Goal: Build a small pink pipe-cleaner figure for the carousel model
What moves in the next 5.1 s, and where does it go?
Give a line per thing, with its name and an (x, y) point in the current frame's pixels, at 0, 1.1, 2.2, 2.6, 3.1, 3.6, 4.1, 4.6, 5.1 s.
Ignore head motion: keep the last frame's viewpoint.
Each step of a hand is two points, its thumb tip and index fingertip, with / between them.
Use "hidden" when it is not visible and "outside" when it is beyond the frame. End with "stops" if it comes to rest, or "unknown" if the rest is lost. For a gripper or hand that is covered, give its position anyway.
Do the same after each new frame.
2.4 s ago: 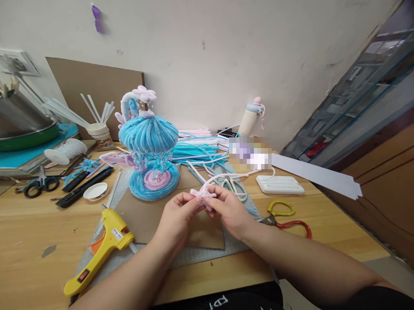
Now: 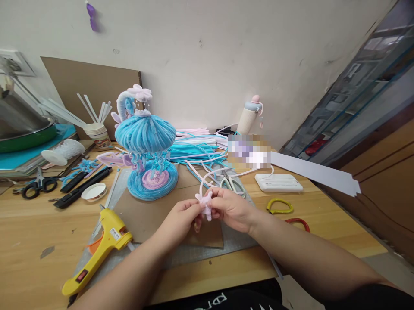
left hand: (208, 204)/(208, 218) (209, 201)/(209, 215) (205, 200)/(204, 215) (201, 196)/(199, 211) (204, 200)/(203, 214) (201, 195)/(200, 208) (202, 197)/(199, 211) (203, 197)/(198, 212) (195, 195)/(193, 200)
right hand: (203, 204)/(208, 202) (205, 203)/(208, 201) (203, 199)/(205, 201) (203, 205)/(204, 210) (205, 210)/(206, 212) (204, 202)/(202, 201) (200, 203)/(201, 206) (206, 197)/(204, 199) (203, 198)/(203, 199)

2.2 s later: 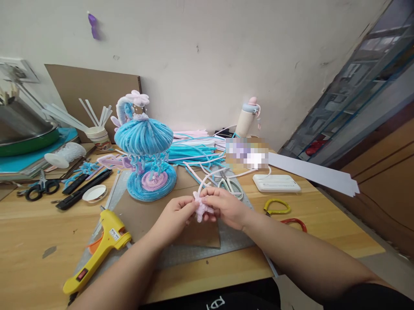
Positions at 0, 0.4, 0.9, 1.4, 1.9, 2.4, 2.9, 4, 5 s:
yellow hot glue gun: (103, 246) (103, 246) (103, 246) (103, 246) (103, 246) (103, 246) (103, 246) (154, 253) (169, 251)
left hand: (201, 201)/(201, 216) (197, 197)/(196, 212) (201, 201)/(200, 215) (197, 197)/(196, 209) (198, 198)/(196, 211) (200, 198)/(195, 213) (192, 196)/(190, 201) (169, 262)/(173, 246) (177, 261)/(171, 265)
right hand: (200, 200)/(202, 202) (199, 206)/(200, 211) (202, 211)/(202, 213) (200, 203)/(199, 202) (197, 204)/(198, 207) (202, 198)/(200, 200) (200, 199)/(200, 200) (202, 200)/(200, 199) (200, 206)/(201, 206)

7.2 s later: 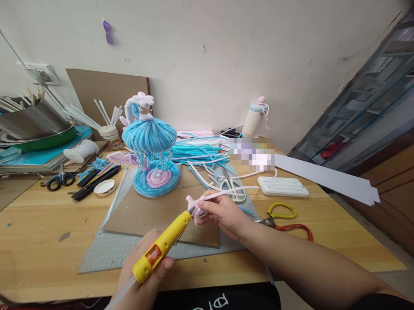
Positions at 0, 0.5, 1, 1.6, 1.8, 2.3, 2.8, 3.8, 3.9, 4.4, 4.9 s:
pink pipe-cleaner figure: (195, 208) (196, 209) (194, 207) (200, 195) (198, 196) (197, 197) (196, 196) (198, 200) (198, 201) (199, 203) (200, 199)
yellow hot glue gun: (164, 243) (127, 235) (108, 232) (83, 228) stops
left hand: (174, 254)/(177, 240) (140, 238)/(134, 228) unknown
right hand: (199, 203)/(200, 205) (200, 200)/(201, 204) (200, 200)/(203, 203) (209, 193)/(211, 198) (207, 194)/(210, 199) (205, 199)/(205, 199) (201, 198)/(204, 199) (199, 204)/(204, 205) (200, 205)/(204, 206) (199, 206)/(204, 207) (201, 200)/(205, 202)

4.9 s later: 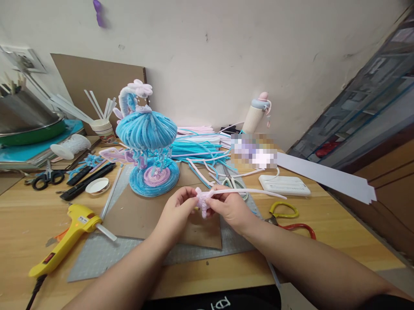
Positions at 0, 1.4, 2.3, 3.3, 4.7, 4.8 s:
pink pipe-cleaner figure: (202, 200) (205, 195) (189, 189) (211, 204) (208, 204) (207, 201)
left hand: (198, 199)/(200, 196) (207, 201)/(199, 200) (192, 187)/(186, 186) (204, 211)/(211, 210) (207, 209)/(205, 207) (208, 207)/(204, 205)
right hand: (204, 201)/(208, 202) (206, 200)/(209, 203) (209, 199)/(207, 196) (220, 199)/(210, 199) (212, 207)/(210, 205) (211, 204)/(209, 203)

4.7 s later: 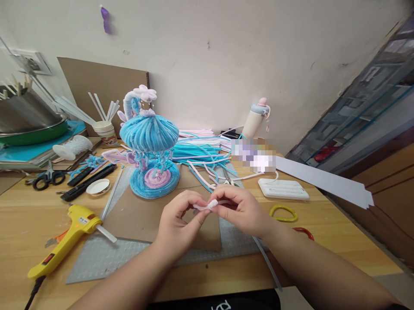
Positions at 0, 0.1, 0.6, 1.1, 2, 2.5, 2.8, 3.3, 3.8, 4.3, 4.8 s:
pink pipe-cleaner figure: (209, 206) (208, 203) (205, 199) (204, 200) (199, 202) (206, 210) (204, 211) (200, 207) (202, 207) (213, 220) (216, 237)
left hand: (208, 211)/(206, 209) (209, 209)/(205, 207) (208, 206)/(205, 197) (207, 200)/(204, 206) (203, 205)/(201, 203) (210, 207)/(207, 210) (208, 206)/(209, 210) (206, 204)/(202, 209) (207, 211)/(209, 214) (215, 224)/(212, 220) (216, 244)/(213, 233)
right hand: (213, 209)/(210, 207) (212, 206)/(210, 205) (210, 195)/(209, 199) (207, 197)/(208, 201) (207, 202)/(212, 210) (219, 207)/(211, 203) (216, 206)/(207, 206) (209, 207)/(206, 208) (206, 207)/(209, 206) (213, 214)/(220, 208) (225, 227)/(214, 231)

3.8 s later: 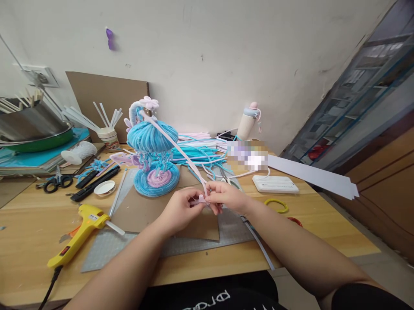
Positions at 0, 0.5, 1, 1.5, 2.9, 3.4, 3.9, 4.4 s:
pink pipe-cleaner figure: (201, 200) (210, 208) (213, 219) (211, 216) (209, 205) (210, 205) (200, 193) (199, 196)
left hand: (205, 203)/(207, 206) (212, 212)/(209, 209) (213, 225)/(210, 217) (210, 221)/(208, 215) (201, 212)/(208, 204) (205, 213)/(210, 204) (207, 198)/(206, 196) (204, 197)/(201, 198)
right hand: (204, 199)/(207, 199) (210, 203)/(216, 199) (220, 211)/(211, 213) (220, 213)/(212, 214) (216, 206)/(211, 204) (217, 206)/(211, 203) (207, 194)/(211, 196) (205, 197)/(210, 199)

